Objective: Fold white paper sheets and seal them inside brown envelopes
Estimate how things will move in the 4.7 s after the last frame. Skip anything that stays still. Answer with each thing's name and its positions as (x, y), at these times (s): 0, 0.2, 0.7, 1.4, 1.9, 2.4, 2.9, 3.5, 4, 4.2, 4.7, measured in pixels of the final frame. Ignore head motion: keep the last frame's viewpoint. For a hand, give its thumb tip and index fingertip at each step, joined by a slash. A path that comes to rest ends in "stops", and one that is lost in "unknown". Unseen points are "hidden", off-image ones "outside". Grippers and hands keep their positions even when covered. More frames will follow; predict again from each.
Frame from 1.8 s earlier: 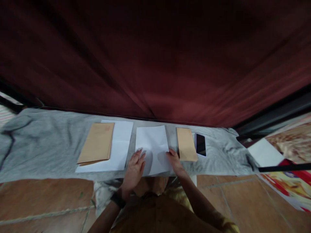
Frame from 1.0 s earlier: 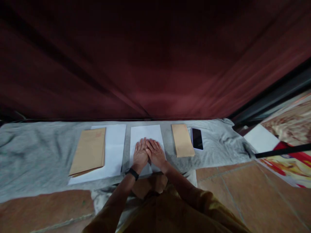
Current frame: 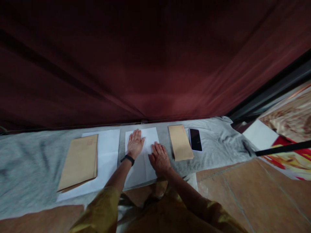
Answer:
white paper sheet: (142, 154) (142, 154) (142, 154) (142, 154) (143, 154) (142, 151) (143, 148) (144, 147) (146, 143) (145, 149) (142, 157)
left hand: (144, 139)/(140, 131) (136, 146)/(132, 138) (147, 177)/(147, 165) (135, 182)/(140, 172) (130, 184)/(134, 178) (128, 166)/(125, 172) (128, 163)/(127, 165) (128, 165)/(129, 162) (126, 154)/(123, 154) (129, 159)/(122, 165) (131, 165)/(128, 169)
right hand: (151, 156)/(152, 146) (151, 156)/(153, 146) (151, 157)/(152, 147) (158, 179)/(155, 166) (162, 171)/(159, 170) (160, 156)/(160, 158) (161, 152)/(160, 156) (165, 153)/(163, 154) (174, 126)/(173, 130) (167, 130)/(166, 133) (166, 167)/(157, 161)

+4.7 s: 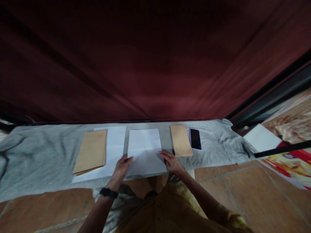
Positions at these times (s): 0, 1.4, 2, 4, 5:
white paper sheet: (145, 151) (147, 148) (147, 146) (147, 142) (147, 141)
left hand: (135, 156)/(132, 160) (133, 160)/(133, 164) (134, 151)/(132, 155) (134, 145)/(133, 150) (134, 146)/(133, 149)
right hand: (166, 161)/(158, 155) (165, 157)/(163, 157) (163, 149)/(164, 151) (162, 144)/(163, 146) (160, 141)/(163, 142)

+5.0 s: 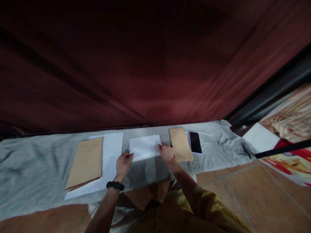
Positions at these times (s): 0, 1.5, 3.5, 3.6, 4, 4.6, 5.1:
white paper sheet: (145, 148) (146, 147) (151, 153) (150, 153) stops
left hand: (132, 154)/(131, 157) (132, 154)/(130, 154) (148, 169)/(146, 158) (150, 171)/(148, 159) (147, 173)/(150, 164) (145, 175)/(151, 167) (143, 174)/(151, 166)
right hand: (159, 146)/(162, 147) (148, 155)/(148, 147) (161, 156)/(159, 158) (161, 156)/(159, 157) (167, 163)/(165, 160) (140, 156)/(136, 153) (142, 154)/(139, 148)

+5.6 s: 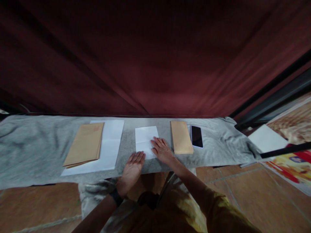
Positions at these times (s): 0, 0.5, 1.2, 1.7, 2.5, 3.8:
left hand: (138, 163)/(145, 157) (153, 139)/(149, 131) (144, 160)/(147, 153) (139, 158)/(147, 152) (136, 150)/(136, 153) (136, 144)/(134, 142)
right hand: (152, 149)/(151, 141) (152, 150)/(151, 141) (153, 149)/(151, 142) (155, 161)/(152, 153) (159, 149)/(159, 150) (158, 141)/(159, 144)

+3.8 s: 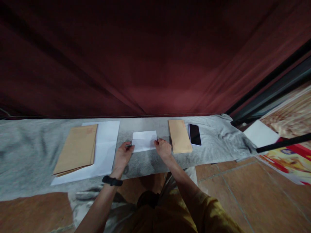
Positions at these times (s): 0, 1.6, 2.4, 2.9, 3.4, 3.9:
left hand: (134, 146)/(131, 144) (134, 140)/(133, 138) (135, 141)/(134, 138) (134, 141)/(134, 139) (144, 146)/(141, 139) (145, 144)/(142, 135)
right hand: (156, 142)/(158, 144) (155, 136)/(158, 138) (153, 137)/(155, 134) (143, 146)/(144, 138) (146, 146)/(145, 138) (153, 143)/(153, 135)

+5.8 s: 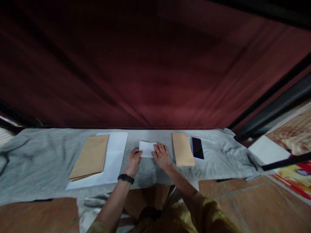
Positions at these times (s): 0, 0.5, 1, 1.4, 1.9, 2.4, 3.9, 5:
white paper sheet: (148, 150) (155, 145) (148, 156) stops
right hand: (153, 154)/(154, 146) (159, 145)/(155, 144) (159, 155)/(160, 156) (157, 159)/(155, 155) (149, 162)/(149, 154) (150, 163)/(151, 153) (156, 163)/(154, 155) (156, 164)/(154, 156)

